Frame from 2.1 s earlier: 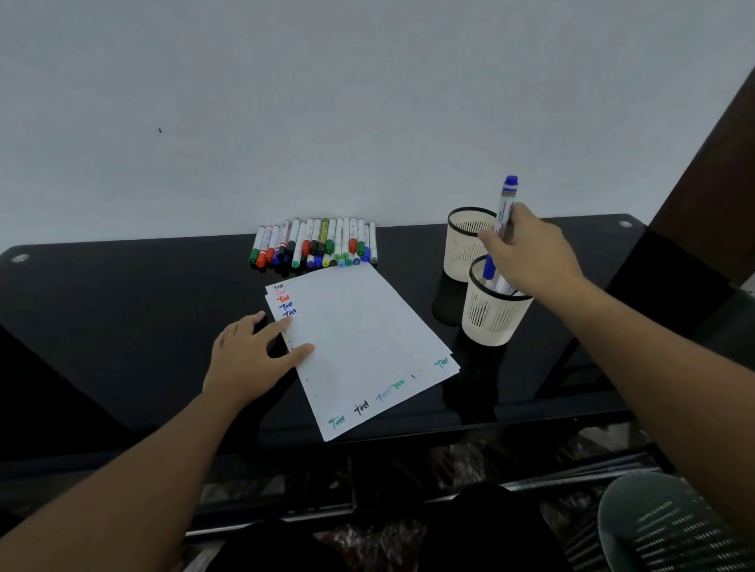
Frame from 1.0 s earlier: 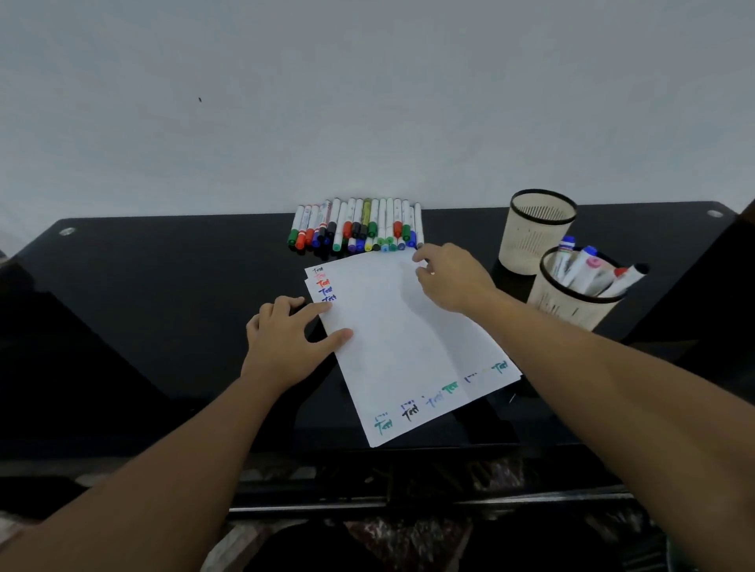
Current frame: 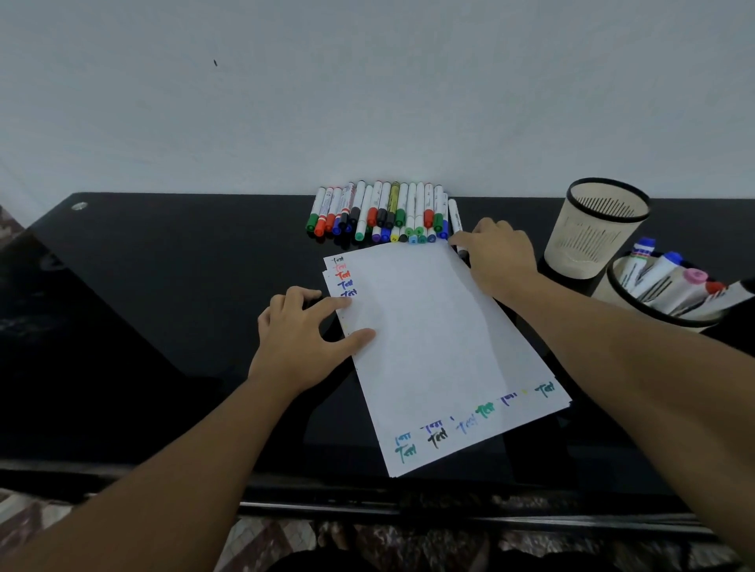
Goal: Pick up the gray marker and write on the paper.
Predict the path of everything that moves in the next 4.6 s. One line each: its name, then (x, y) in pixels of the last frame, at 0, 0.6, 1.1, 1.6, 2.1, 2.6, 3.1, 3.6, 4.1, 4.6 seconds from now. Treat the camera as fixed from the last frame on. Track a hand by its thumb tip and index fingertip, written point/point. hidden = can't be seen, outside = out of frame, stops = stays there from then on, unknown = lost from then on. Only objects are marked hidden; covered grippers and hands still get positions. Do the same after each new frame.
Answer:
gray marker with white barrel: (457, 223) (403, 258) (368, 305) (400, 316) (385, 260) (400, 288) (395, 282) stops
white marker cap with gray end: (461, 246) (391, 257) (355, 304) (319, 303) (320, 305) stops
left hand: (365, 326)/(346, 295) (360, 314)/(336, 277) (345, 314)/(344, 290) (319, 305)/(306, 292) (320, 308)/(323, 281) (318, 306)/(330, 283) stops
right hand: (476, 253)/(456, 234) (402, 260)/(398, 250) (364, 305)/(376, 304) (393, 284)/(366, 293) (369, 259)/(363, 266) (362, 292)/(367, 286) (363, 290)/(360, 290) stops

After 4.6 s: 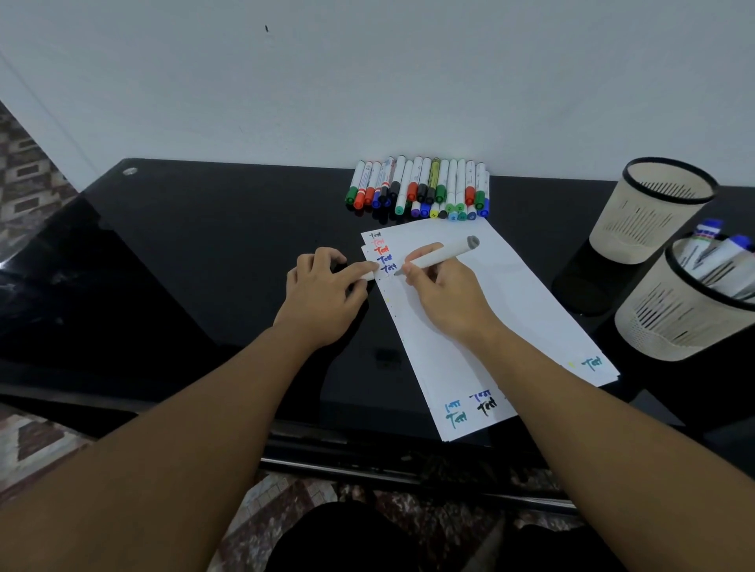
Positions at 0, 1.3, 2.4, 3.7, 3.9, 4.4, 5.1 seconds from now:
gray marker with white barrel: (439, 256) (437, 257) (442, 255) (433, 257) (418, 259) (412, 266) (406, 274)
white marker cap with gray end: (367, 276) (367, 276) (368, 276) (362, 276) (362, 276) (357, 264) (377, 269)
left hand: (359, 276)/(373, 260) (359, 276)/(372, 262) (359, 277)/(373, 261) (361, 279)/(360, 251) (359, 278)/(359, 273) (351, 271)/(354, 265) (373, 285)/(358, 236)
right hand: (409, 262)/(407, 261) (404, 264)/(404, 264) (413, 262)/(412, 262) (428, 280)/(425, 223) (428, 249)/(423, 214) (416, 263)/(406, 251) (400, 277)/(380, 244)

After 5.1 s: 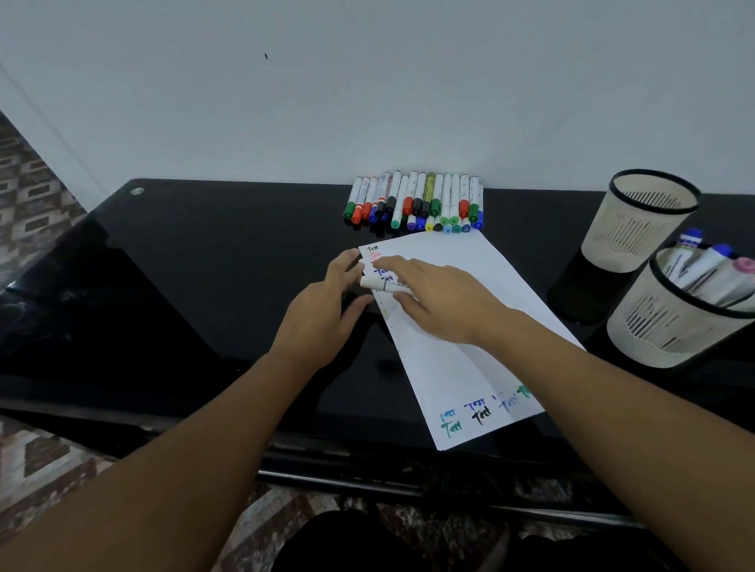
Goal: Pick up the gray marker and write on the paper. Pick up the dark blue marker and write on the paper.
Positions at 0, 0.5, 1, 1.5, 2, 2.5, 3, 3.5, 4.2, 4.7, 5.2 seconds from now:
gray marker with white barrel: (401, 287) (420, 280) (541, 265) (546, 266) (548, 276) (550, 286) stops
white marker cap with gray end: (373, 282) (453, 265) (525, 250) (528, 256) hidden hidden hidden hidden (519, 257) stops
dark blue marker: (480, 206) (480, 206) (480, 206) (480, 206) (480, 206) (491, 204) (495, 206) (480, 210) (408, 286) (409, 282) (441, 293)
dark blue marker cap: (478, 222) (478, 222) (478, 222) (478, 222) (478, 222) (480, 223) (487, 226) (474, 211) (391, 283) (376, 283) (362, 289)
left hand: (369, 298)/(354, 250) (382, 306)/(369, 277) (389, 313)/(376, 281) (390, 313)/(375, 283) (388, 311)/(375, 280) (390, 310)/(375, 280) (388, 309)/(375, 280) (390, 310)/(375, 279) (377, 298)/(368, 259) (363, 290)/(364, 281) (359, 295)/(368, 267)
right hand: (395, 290)/(375, 258) (413, 283)/(394, 244) (532, 275)/(538, 260) (532, 271)/(545, 254) (496, 229)/(489, 214) (494, 228)/(477, 219) (505, 232)/(487, 222) (496, 218)/(487, 204) (395, 284)/(400, 284) (397, 285)/(396, 267) (457, 293)/(409, 272)

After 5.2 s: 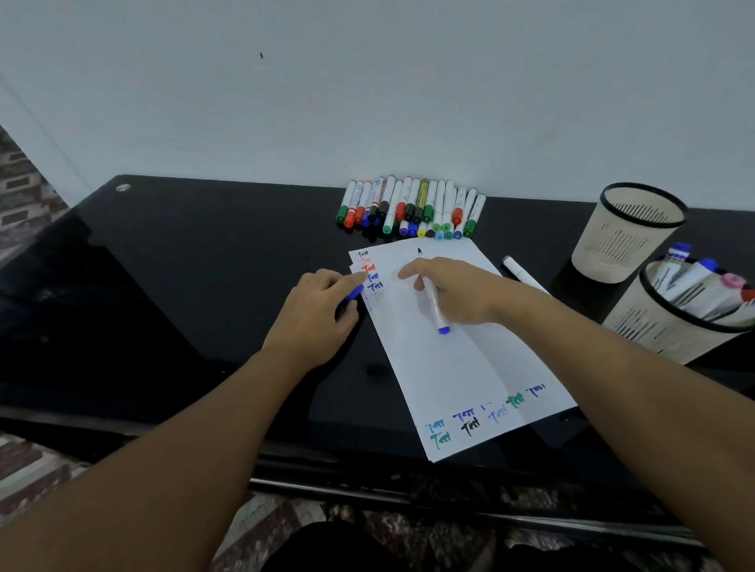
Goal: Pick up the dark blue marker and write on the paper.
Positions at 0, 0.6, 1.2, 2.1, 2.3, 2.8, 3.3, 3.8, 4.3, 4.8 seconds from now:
dark blue marker: (434, 300) (422, 259) (414, 279) (413, 282) (412, 281) (413, 281) (416, 280) (429, 278) (416, 259) (402, 284)
left hand: (351, 301)/(361, 272) (352, 298)/(364, 285) (351, 299)/(363, 286) (351, 299)/(363, 286) (351, 299)/(363, 286) (351, 299)/(363, 286) (352, 300)/(364, 287) (350, 299)/(342, 293) (345, 290)/(346, 275) (349, 292)/(350, 279)
right hand: (450, 300)/(402, 278) (396, 267)/(391, 269) (389, 274)/(395, 304) (389, 282)/(405, 314) (390, 280)/(407, 314) (391, 280)/(402, 304) (395, 280)/(406, 305) (417, 270)/(409, 262) (409, 271)/(423, 224) (403, 287)/(395, 277)

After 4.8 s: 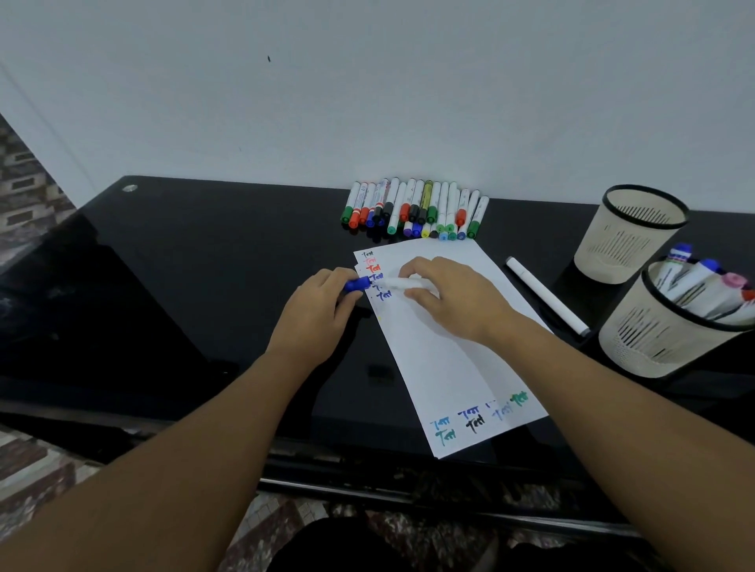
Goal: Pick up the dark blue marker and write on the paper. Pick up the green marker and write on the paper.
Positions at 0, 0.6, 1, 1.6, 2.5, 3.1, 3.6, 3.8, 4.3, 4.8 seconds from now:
dark blue marker: (407, 283) (396, 292) (414, 284) (476, 270) (526, 229) (635, 190) (665, 254) (665, 256) (665, 262) (665, 262)
dark blue marker cap: (359, 284) (368, 291) (399, 273) (466, 250) (548, 245) (633, 239) hidden hidden hidden hidden
left hand: (354, 291)/(355, 278) (362, 300)/(352, 260) (380, 310)/(362, 276) (385, 314)/(369, 283) (386, 315)/(369, 284) (386, 314)/(370, 287) (387, 314)/(370, 287) (388, 314)/(370, 287) (391, 294)/(374, 266) (388, 294)/(378, 269)
right hand: (408, 286)/(400, 276) (388, 294)/(367, 259) (407, 282)/(382, 252) (470, 270)/(477, 248) (535, 246)/(525, 221) (643, 192)/(668, 191) (676, 214)/(696, 225) (672, 194)/(682, 197) (495, 255)/(487, 243) (496, 244)/(475, 225)

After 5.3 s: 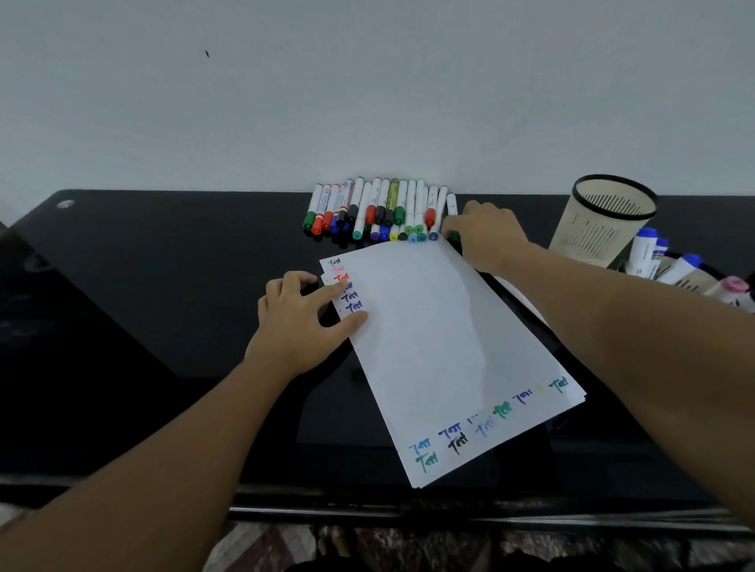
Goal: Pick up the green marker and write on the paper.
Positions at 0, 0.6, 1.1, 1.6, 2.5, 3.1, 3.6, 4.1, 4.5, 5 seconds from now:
green whiteboard marker: (453, 216) (399, 223) (379, 290) (378, 296) (389, 262) (411, 277) (394, 296) (390, 297) (389, 299) (396, 296)
green marker cap: (454, 238) (392, 220) (365, 288) (362, 294) (328, 292) stops
left hand: (359, 309)/(344, 279) (360, 308)/(341, 274) (352, 305)/(340, 264) (344, 304)/(347, 277) (327, 300)/(318, 292) (338, 299)/(342, 288) stops
right hand: (470, 237)/(444, 230) (402, 226)/(392, 211) (366, 284)/(374, 286) (364, 294)/(381, 292) (399, 278)/(373, 277) (393, 263)/(379, 271) (364, 299)/(373, 292) (365, 298)/(368, 308) (363, 303)/(369, 313) (369, 299)/(374, 316)

